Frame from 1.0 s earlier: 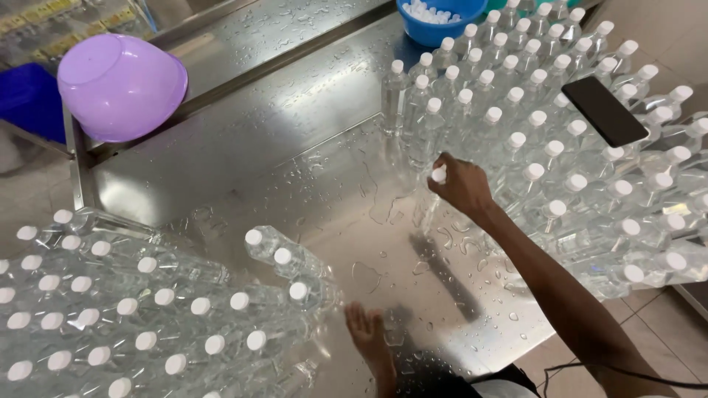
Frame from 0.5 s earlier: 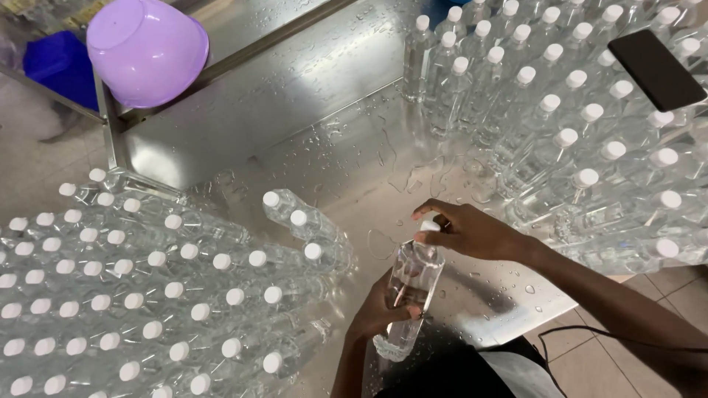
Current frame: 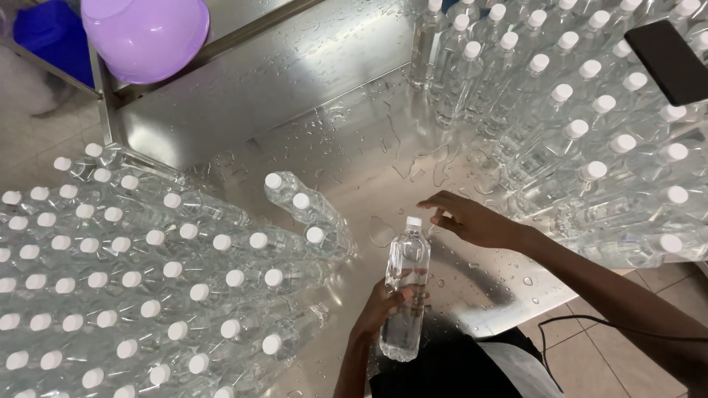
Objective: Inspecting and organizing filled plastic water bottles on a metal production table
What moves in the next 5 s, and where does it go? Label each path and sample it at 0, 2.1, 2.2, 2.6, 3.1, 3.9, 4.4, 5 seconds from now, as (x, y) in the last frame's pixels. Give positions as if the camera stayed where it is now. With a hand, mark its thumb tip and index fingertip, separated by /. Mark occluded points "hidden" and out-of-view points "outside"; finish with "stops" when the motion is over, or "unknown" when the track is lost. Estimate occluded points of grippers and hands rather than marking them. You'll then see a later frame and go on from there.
clear water bottle with white cap: (406, 290) (336, 282) (336, 278) (341, 278) (341, 230) (272, 167) (246, 162) (245, 155)
bunch of capped water bottles: (299, 224) (299, 224) (299, 224) (305, 238) (306, 200) (230, 152) (196, 155) (189, 161)
left hand: (413, 290)/(420, 272) (360, 318)/(345, 316) (344, 325)/(334, 329) (343, 298)/(317, 299) (351, 239)/(309, 257) (298, 169)/(261, 206) (275, 174)/(247, 205) (288, 184)/(262, 190)
right hand: (434, 221)/(418, 206) (339, 288)/(333, 266) (355, 275)/(352, 245) (359, 276)/(340, 212) (344, 224)/(324, 176) (283, 160)/(272, 153) (252, 152)/(230, 148) (221, 157)/(200, 151)

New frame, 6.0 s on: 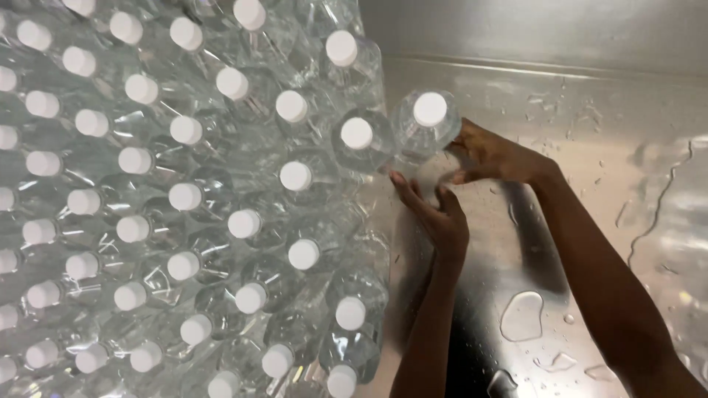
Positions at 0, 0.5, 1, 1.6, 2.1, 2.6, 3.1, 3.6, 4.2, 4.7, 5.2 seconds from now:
clear water bottle with white cap: (426, 125) (427, 76) (404, 53) stops
left hand: (439, 186)/(393, 178) (444, 185)/(399, 176) (454, 195)/(404, 183) outside/(653, 385) outside outside outside outside outside outside outside
right hand: (456, 175)/(444, 113) (422, 124)/(450, 68) (454, 156)/(487, 93) outside outside outside outside outside outside outside outside

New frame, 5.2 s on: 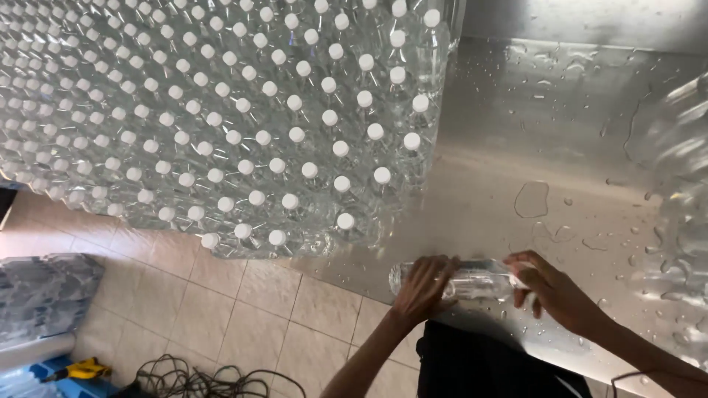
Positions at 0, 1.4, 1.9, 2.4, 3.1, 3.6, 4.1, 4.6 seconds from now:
clear water bottle with white cap: hidden outside outside (624, 366) (567, 327) (560, 339) (548, 360) (530, 373)
right hand: (515, 274)/(502, 276) outside outside outside (643, 301)/(631, 284) (654, 303)/(619, 279) (638, 331)/(672, 370) (627, 370)/(643, 362)

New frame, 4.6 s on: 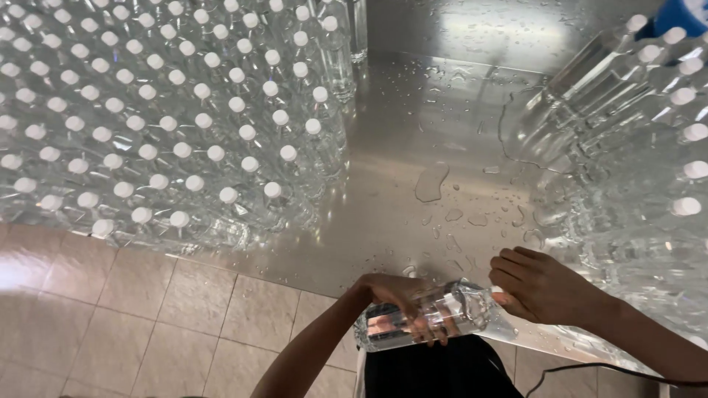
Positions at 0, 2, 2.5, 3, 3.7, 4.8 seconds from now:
clear water bottle with white cap: hidden (619, 315) (516, 291) (506, 286) (493, 279) (413, 286)
right hand: (491, 294)/(503, 288) (636, 318)/(659, 325) (589, 279)/(583, 269) (568, 281)/(560, 276) (559, 248)/(541, 222) (466, 248)/(480, 272)

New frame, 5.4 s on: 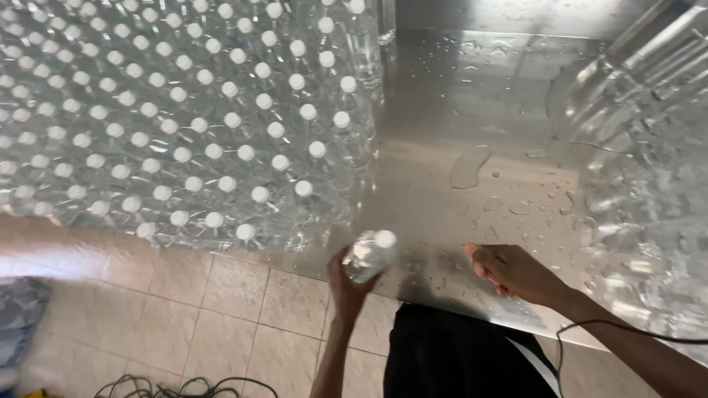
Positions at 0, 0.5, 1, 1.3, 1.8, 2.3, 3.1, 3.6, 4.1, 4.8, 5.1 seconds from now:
clear water bottle with white cap: hidden outside outside (636, 308) (481, 270) (480, 267) (488, 287) (481, 310) (489, 297) (490, 264) (491, 279)
right hand: (475, 254)/(478, 275) outside outside (670, 312)/(688, 303) (577, 255)/(575, 244) (532, 238)/(528, 232) (545, 252)/(534, 234) (544, 292)/(533, 277) (549, 245)/(536, 248) (561, 233)/(555, 219) (548, 241)/(533, 230)

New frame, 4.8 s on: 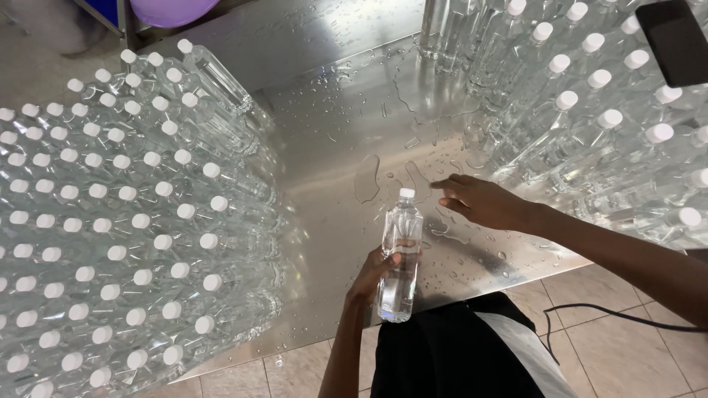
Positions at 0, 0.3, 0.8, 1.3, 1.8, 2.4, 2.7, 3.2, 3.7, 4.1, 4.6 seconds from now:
clear water bottle with white cap: (400, 256) (401, 272) (401, 302) (370, 295) (261, 359) hidden hidden hidden (240, 351) stops
clear water bottle with white cap: hidden hidden hidden hidden hidden hidden (535, 130) (486, 178) (416, 260) (403, 260) (408, 256)
left hand: (401, 255)/(411, 240) (397, 275)/(408, 253) (397, 301)/(433, 293) (393, 303)/(368, 273) (281, 330)/(243, 370) (321, 323)/(289, 346) (371, 278)/(345, 270) (426, 247)/(413, 221) (431, 252)/(425, 234) (409, 247)/(405, 241) (418, 252)/(412, 236)
right hand: (442, 202)/(436, 191) (431, 215)/(419, 211) (446, 261)/(440, 236) (408, 248)/(432, 261) (426, 233)/(443, 250) (471, 209)/(468, 220) (484, 161)/(485, 149) (498, 152)/(512, 140) (454, 180)/(447, 173) (464, 213)/(457, 209) (437, 209)/(430, 201)

